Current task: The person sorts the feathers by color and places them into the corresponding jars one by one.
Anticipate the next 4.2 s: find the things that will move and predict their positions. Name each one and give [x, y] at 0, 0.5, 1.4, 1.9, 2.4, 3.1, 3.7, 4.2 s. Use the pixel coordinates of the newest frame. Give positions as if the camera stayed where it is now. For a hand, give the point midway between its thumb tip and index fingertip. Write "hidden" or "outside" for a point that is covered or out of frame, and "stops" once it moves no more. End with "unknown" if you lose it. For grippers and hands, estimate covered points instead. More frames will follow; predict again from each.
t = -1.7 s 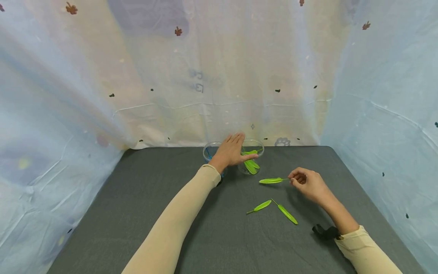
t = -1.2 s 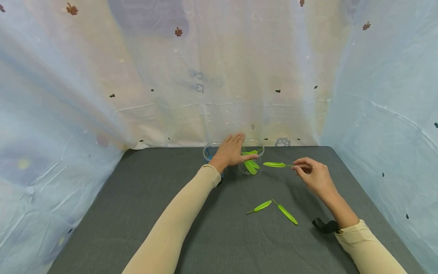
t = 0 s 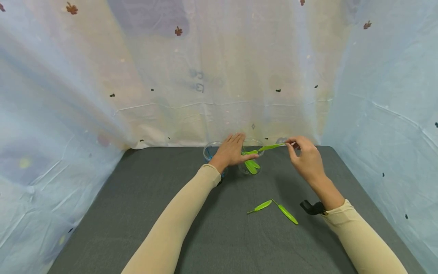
green feather: [271, 147] [263, 149] [254, 150] stops
right hand: [285, 144] [273, 142] [262, 144] [260, 148] [269, 151] [272, 177] [273, 198] [272, 203]

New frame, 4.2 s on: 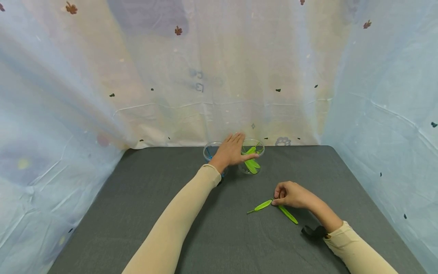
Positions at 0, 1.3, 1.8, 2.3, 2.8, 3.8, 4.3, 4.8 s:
green feather: [287, 213] [289, 204] [284, 197] [287, 185] [280, 172] [263, 144] [258, 147] [254, 149]
right hand: [272, 203] [272, 195] [273, 182] [277, 170] [276, 154] [271, 139] [264, 141] [261, 143]

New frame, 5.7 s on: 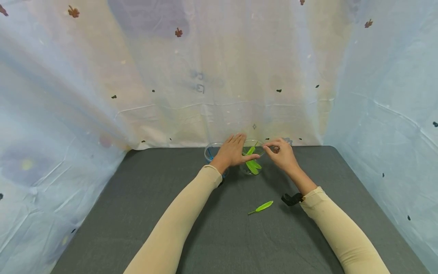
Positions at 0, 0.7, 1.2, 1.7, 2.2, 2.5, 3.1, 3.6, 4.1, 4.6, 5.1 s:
green feather: [263, 207] [263, 207] [263, 207] [263, 207] [263, 207] [263, 207] [261, 208] [260, 208] [266, 211] [271, 201] [275, 182]
right hand: [261, 148] [269, 157] [266, 176] [264, 192] [254, 209] [250, 214] [249, 218] [248, 213] [250, 203] [261, 191] [271, 177]

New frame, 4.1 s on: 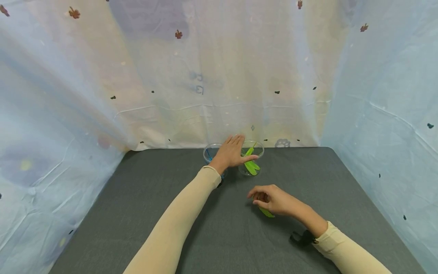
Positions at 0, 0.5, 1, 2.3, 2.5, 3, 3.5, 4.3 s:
green feather: [265, 211] [269, 201] [273, 182] [263, 145] [262, 145] [258, 147] [257, 147] [253, 160]
right hand: [249, 203] [260, 191] [270, 177] [267, 140] [265, 140] [262, 142] [260, 143] unknown

